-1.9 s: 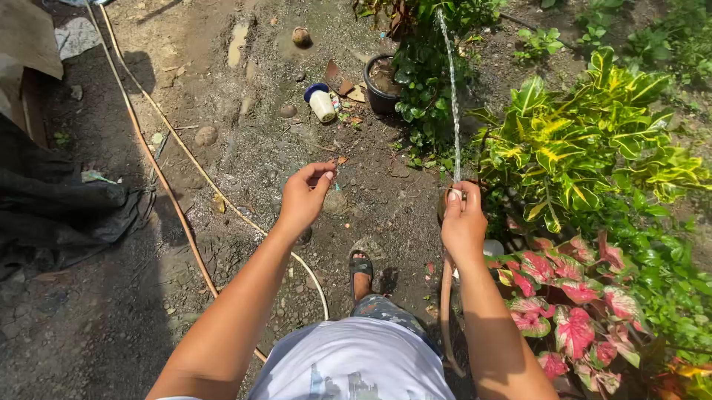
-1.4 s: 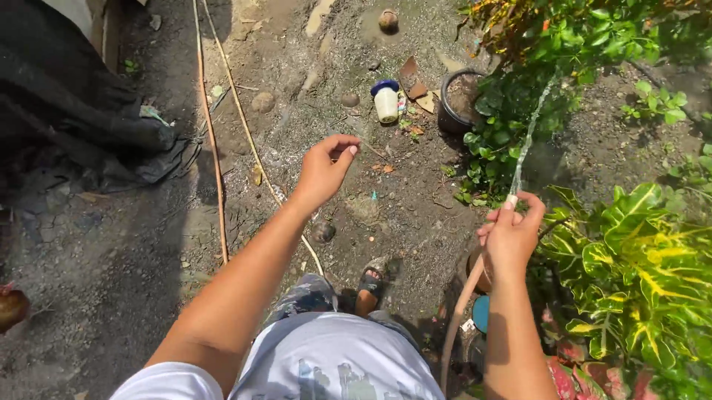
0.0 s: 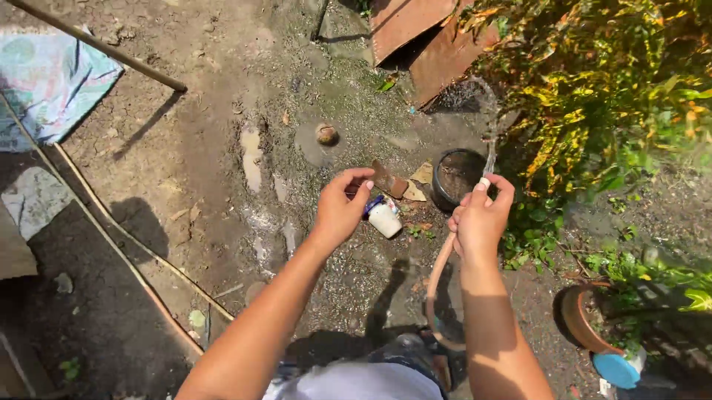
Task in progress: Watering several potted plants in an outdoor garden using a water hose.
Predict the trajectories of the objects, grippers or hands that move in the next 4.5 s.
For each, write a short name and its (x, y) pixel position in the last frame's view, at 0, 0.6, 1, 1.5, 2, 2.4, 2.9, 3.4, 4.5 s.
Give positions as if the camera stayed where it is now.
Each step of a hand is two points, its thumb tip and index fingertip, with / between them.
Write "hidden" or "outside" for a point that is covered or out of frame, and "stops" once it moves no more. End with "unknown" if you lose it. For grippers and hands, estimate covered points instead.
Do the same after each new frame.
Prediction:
tan garden hose: (436, 272) (327, 227) (264, 210) (224, 193) (204, 212) (207, 237) (227, 235) (212, 192) (216, 200)
left hand: (369, 184)/(372, 172) (323, 135)/(331, 132) (292, 149)/(304, 151) (304, 174)/(315, 178) (300, 158)/(318, 164) (295, 185)/(313, 188) (295, 164)/(311, 164) (266, 98)/(280, 101) (255, 138)/(269, 144)
right hand: (483, 182)/(487, 179) (405, 170)/(416, 168) (355, 185)/(364, 187) (298, 180)/(312, 182) (278, 187)/(292, 186) (276, 217)/(292, 216) (303, 212)/(315, 212) (282, 163)/(293, 167) (285, 186)/(295, 188)

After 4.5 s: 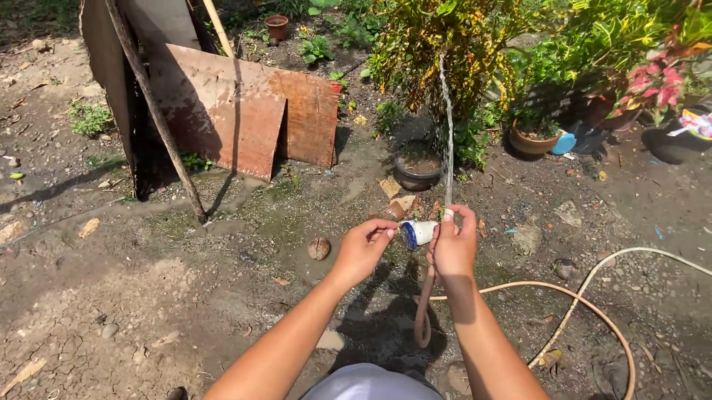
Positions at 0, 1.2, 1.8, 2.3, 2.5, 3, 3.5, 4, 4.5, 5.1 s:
tan garden hose: (426, 294) (439, 306) (439, 291) (484, 204) (509, 167) (541, 116) (552, 102) (537, 103) (550, 82) (546, 86)
left hand: (391, 232)/(395, 227) (417, 254)/(423, 247) (450, 311)/(447, 306) (487, 218)/(477, 210) (513, 180)/(500, 175) (543, 129)/(533, 125) (560, 105)/(545, 99) (547, 108)/(535, 109) (562, 85)/(550, 91) (516, 34)/(506, 30)
right hand: (446, 215)/(448, 209) (450, 227)/(451, 219) (456, 216)/(457, 209) (503, 134)/(499, 132) (523, 97)/(520, 94) (538, 53)/(535, 53) (540, 55)/(536, 52) (518, 64)/(513, 63) (525, 50)/(521, 47) (527, 33)/(524, 32)

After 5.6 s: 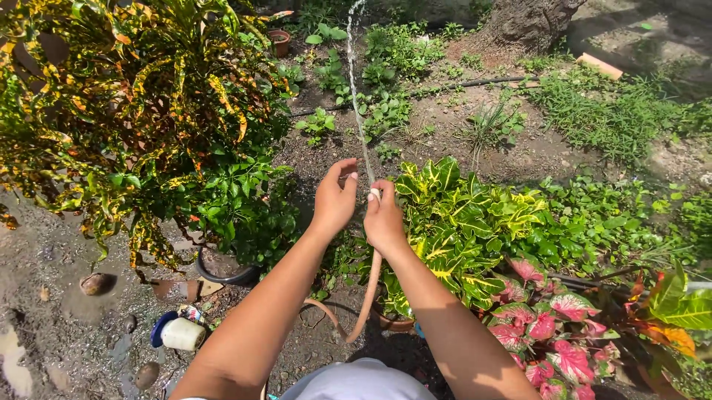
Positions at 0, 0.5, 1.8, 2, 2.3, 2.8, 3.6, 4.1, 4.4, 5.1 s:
tan garden hose: (373, 280) (357, 279) (367, 280) (368, 280) (367, 281) (365, 280) (369, 272) stops
left hand: (354, 176)/(354, 162) (328, 183)/(324, 169) (349, 193)/(350, 185) (352, 189)/(351, 180) (349, 185)/(345, 174) (377, 192)/(359, 161) (406, 175)/(374, 138) (404, 175)/(372, 140) (408, 177)/(376, 140) (412, 178)/(382, 145)
right hand: (371, 197)/(374, 187) (350, 193)/(353, 183) (360, 188)/(353, 207) (359, 193)/(349, 209) (357, 193)/(350, 206) (354, 199)/(350, 194) (364, 185)/(360, 172) (362, 184)/(359, 171) (362, 190)/(361, 178) (370, 187)/(367, 177)

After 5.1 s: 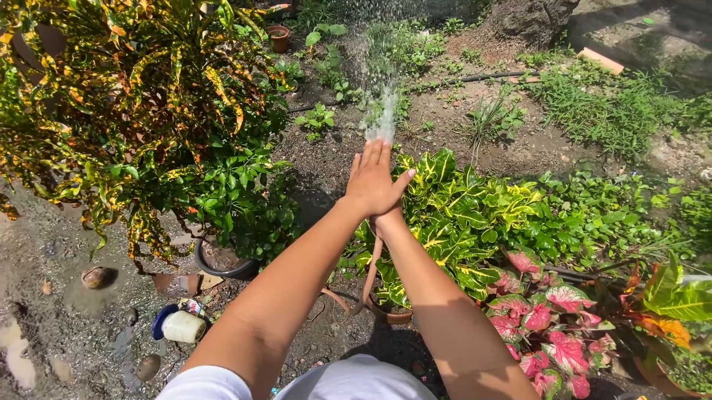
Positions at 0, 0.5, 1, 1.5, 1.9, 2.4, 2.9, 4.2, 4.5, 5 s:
tan garden hose: (373, 268) (376, 270) (381, 272) (380, 268) (380, 268) (382, 256) (363, 255) (408, 263) (428, 275) (439, 285)
left hand: (412, 172)/(382, 139) (411, 171)/(390, 143) (425, 173)/(399, 142) (425, 175)/(399, 140) (425, 174)/(399, 139) (424, 161)/(397, 128) (381, 149)/(351, 119) (480, 172)/(456, 134) (517, 194)/(494, 152) (538, 209)/(520, 163)
right hand: (370, 181)/(367, 171) (372, 179)/(370, 168) (379, 179)/(383, 167) (382, 182)/(378, 174) (379, 183)/(374, 175) (381, 168)/(378, 158) (339, 163)/(337, 153) (436, 163)/(441, 148) (466, 179)/(469, 164) (490, 193)/(485, 177)

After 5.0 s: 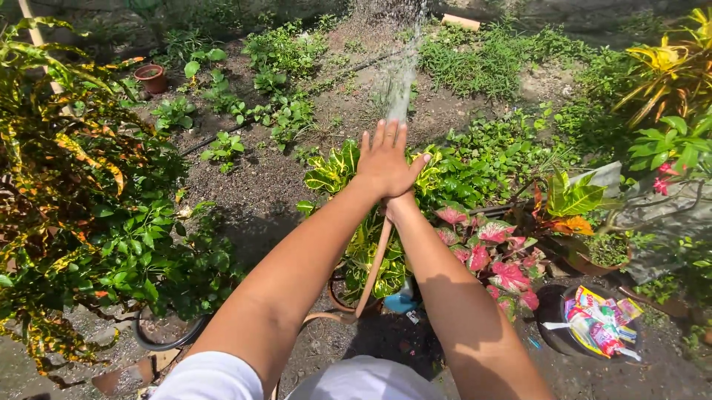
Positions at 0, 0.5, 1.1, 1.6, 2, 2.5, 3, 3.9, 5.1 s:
tan garden hose: (378, 256) (379, 255) (375, 266) (375, 268) (376, 267) (371, 266) (384, 275) (385, 275) (416, 324)
left hand: (427, 155)/(401, 122) (431, 154)/(403, 116) (428, 145)/(403, 109) (427, 146)/(401, 110) (420, 144)/(395, 109) (413, 144)/(387, 111) (441, 165)/(420, 129) (438, 162)/(423, 135) (457, 260)/(451, 232)
right hand: (388, 157)/(381, 144) (380, 161)/(382, 146) (391, 164)/(382, 167) (435, 192)/(426, 196) (447, 209)/(438, 213) (443, 216)/(435, 222) (415, 199)/(409, 209) (402, 186)/(398, 197) (453, 253)/(459, 246)

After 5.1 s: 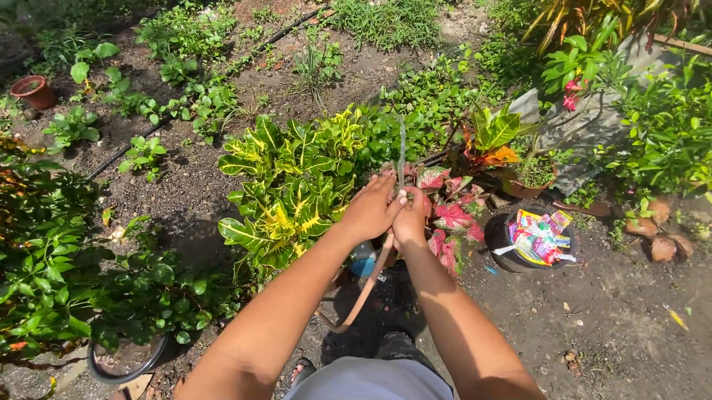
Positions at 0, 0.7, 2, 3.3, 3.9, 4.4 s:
tan garden hose: (377, 269) (406, 259) (381, 259) (415, 198) (398, 195) (385, 185)
left hand: (400, 200)/(389, 175) (417, 208)/(403, 191) (424, 197)/(422, 192) (413, 203)/(410, 210) (396, 200)/(390, 210) (385, 190)/(383, 194)
right hand: (397, 196)/(401, 188) (424, 197)/(424, 194) (437, 161)/(440, 158) (426, 174)/(430, 170) (408, 171)/(411, 170) (393, 163)/(398, 161)

